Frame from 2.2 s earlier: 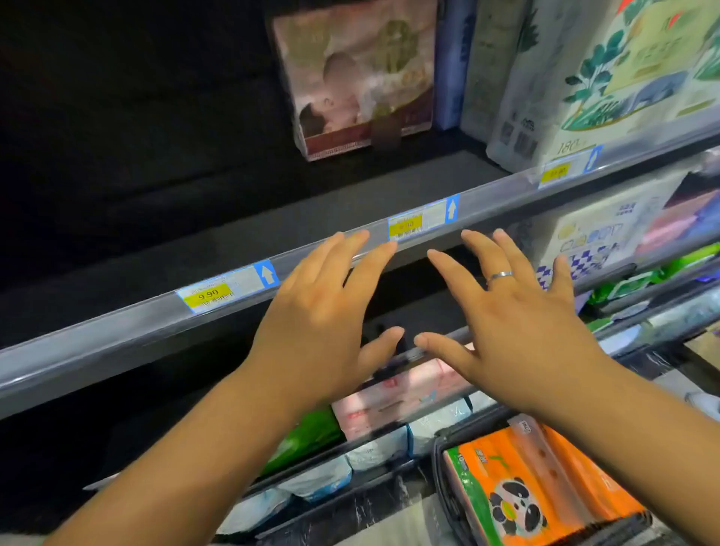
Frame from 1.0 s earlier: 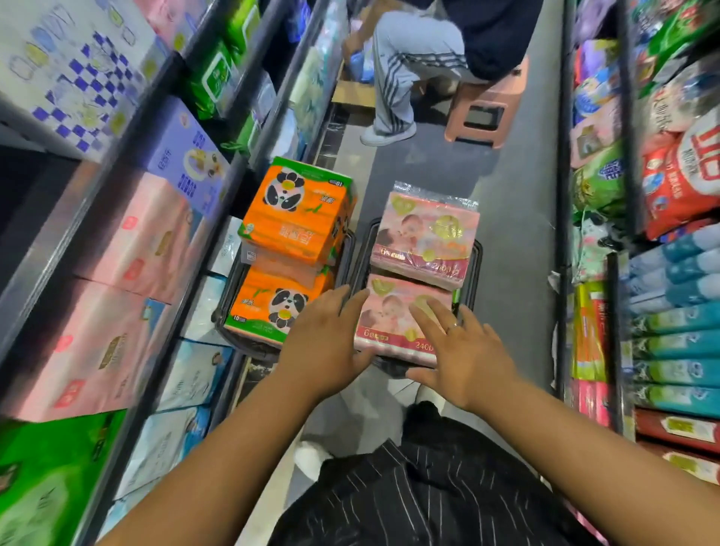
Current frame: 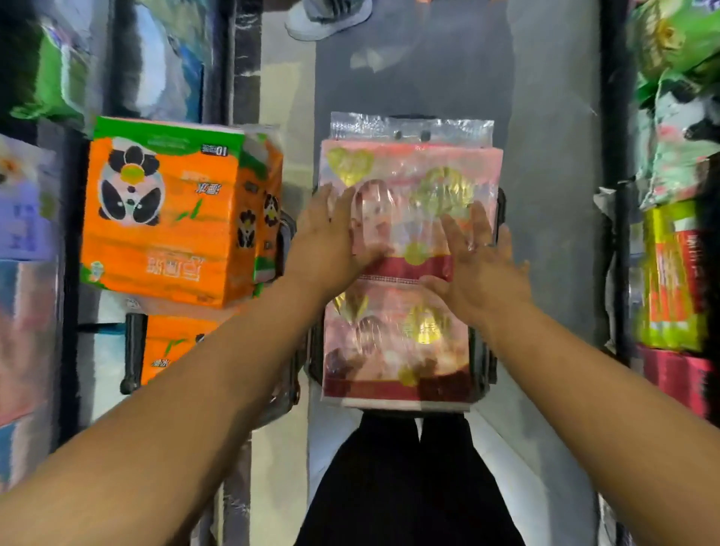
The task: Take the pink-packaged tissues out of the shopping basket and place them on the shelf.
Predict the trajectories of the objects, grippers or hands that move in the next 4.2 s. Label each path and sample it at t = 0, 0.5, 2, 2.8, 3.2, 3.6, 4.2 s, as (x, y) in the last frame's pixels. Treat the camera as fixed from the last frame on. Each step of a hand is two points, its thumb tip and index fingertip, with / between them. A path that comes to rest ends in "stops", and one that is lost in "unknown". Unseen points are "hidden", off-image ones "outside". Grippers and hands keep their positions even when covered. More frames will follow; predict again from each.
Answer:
pink tissue pack with baby picture: (407, 211) (406, 211) outside hidden hidden hidden hidden
left hand: (384, 244)/(347, 183) (381, 238)/(343, 178) outside unknown
right hand: (420, 274)/(448, 211) (413, 268)/(443, 207) outside unknown

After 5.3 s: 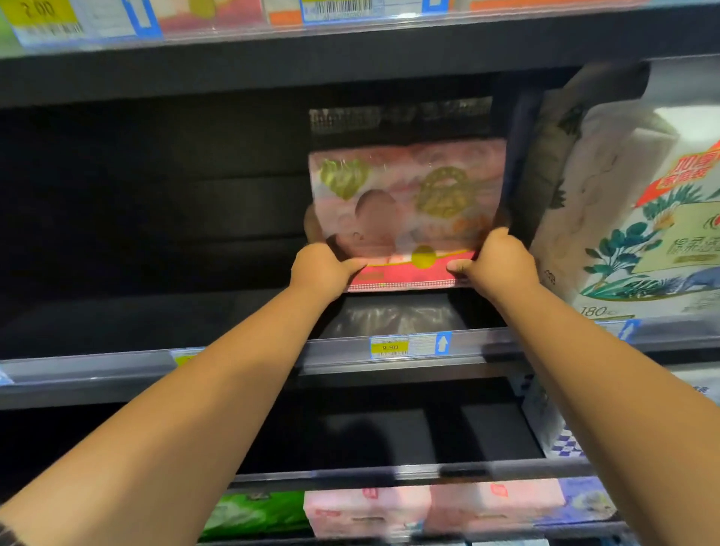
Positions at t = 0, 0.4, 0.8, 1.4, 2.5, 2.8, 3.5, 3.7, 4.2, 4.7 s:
pink tissue pack with baby picture: (407, 214) (410, 207) (414, 205) (414, 207) (457, 296) stops
left hand: (362, 257)/(333, 273) (369, 248)/(333, 217) (370, 245)/(326, 206) (362, 274)/(336, 238) outside outside outside outside outside outside
right hand: (449, 260)/(490, 244) (459, 251)/(487, 234) (448, 249)/(498, 210) (438, 270)/(470, 265) outside outside unknown

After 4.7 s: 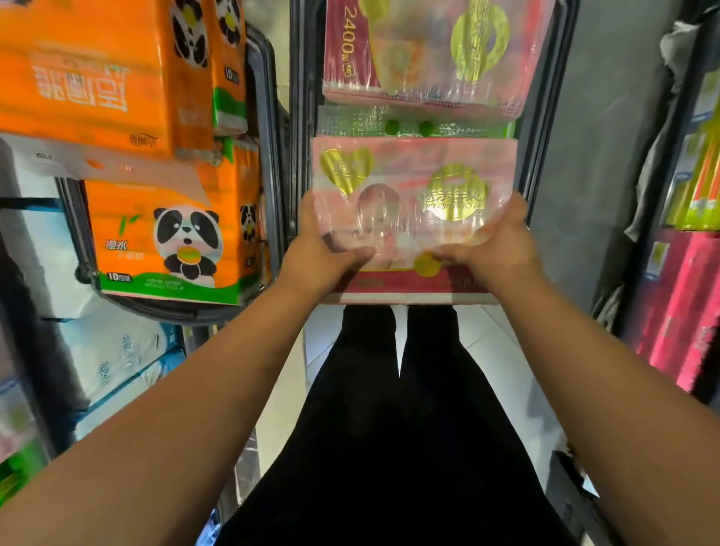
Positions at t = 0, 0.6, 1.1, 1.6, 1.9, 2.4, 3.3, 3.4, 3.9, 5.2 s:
pink tissue pack with baby picture: (412, 220) (351, 240) outside hidden hidden hidden hidden hidden hidden hidden
left hand: (370, 247)/(311, 187) (251, 433)/(77, 347) unknown
right hand: (434, 245)/(506, 196) (413, 358)/(499, 211) unknown

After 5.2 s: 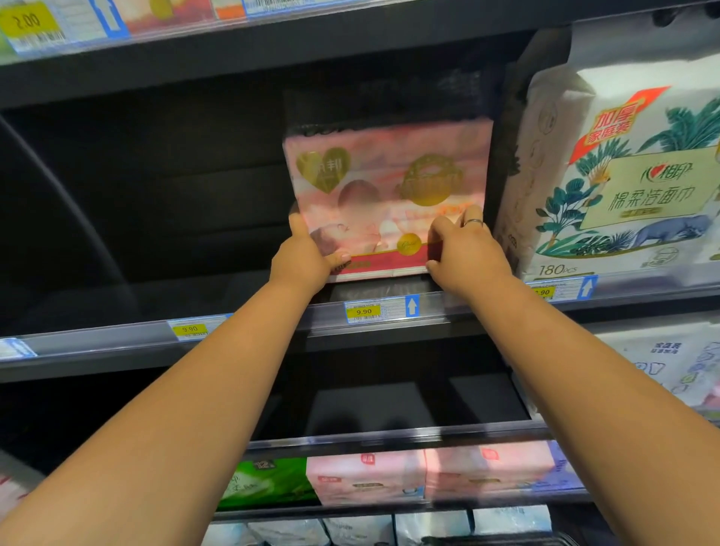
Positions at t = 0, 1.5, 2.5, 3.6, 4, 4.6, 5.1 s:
left hand: (344, 253)/(303, 217) outside outside outside outside outside outside
right hand: (432, 259)/(438, 232) outside unknown

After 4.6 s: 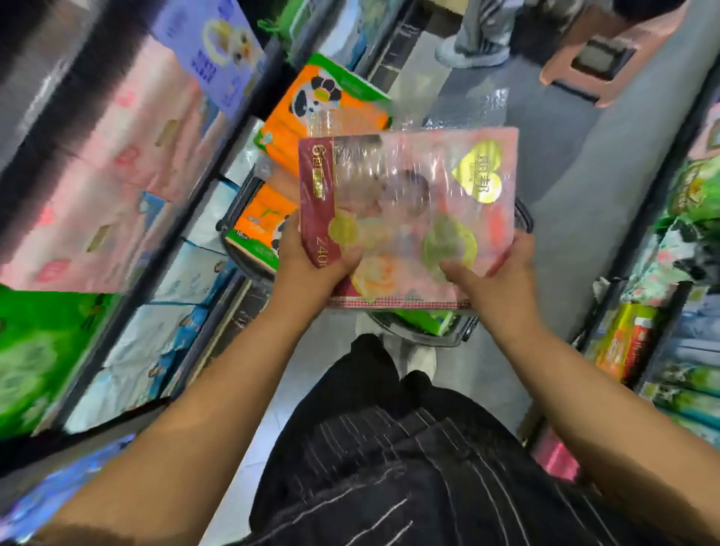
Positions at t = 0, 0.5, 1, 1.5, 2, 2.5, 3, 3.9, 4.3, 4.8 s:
pink tissue pack with red side stripe: (407, 217) (140, 292) hidden hidden hidden hidden hidden hidden hidden hidden
left hand: (366, 248)/(318, 202) (116, 380)/outside unknown
right hand: (444, 260)/(492, 235) (259, 307)/(309, 220) outside unknown

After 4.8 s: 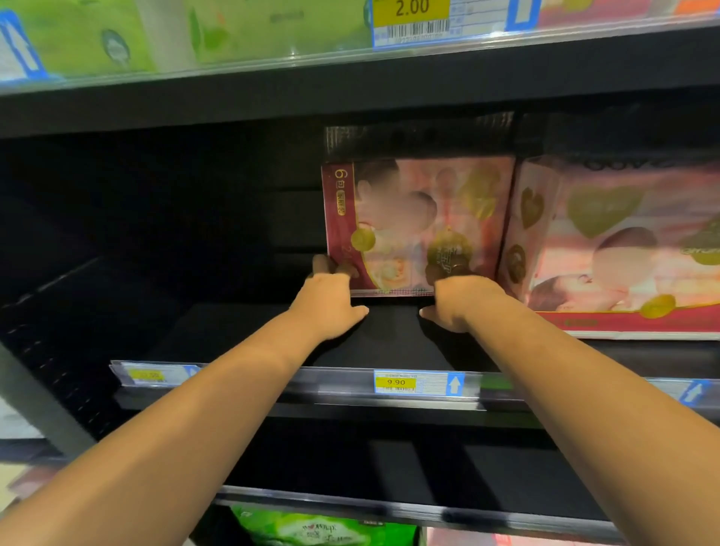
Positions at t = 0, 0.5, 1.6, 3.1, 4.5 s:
pink tissue pack with red side stripe: (416, 225) (417, 212) (421, 206) (386, 280) hidden
left hand: (366, 309)/(353, 271) (377, 301)/(382, 263) (373, 282)/(380, 244) outside unknown
right hand: (420, 307)/(433, 278) (427, 288)/(434, 257) (421, 277)/(424, 240) outside unknown

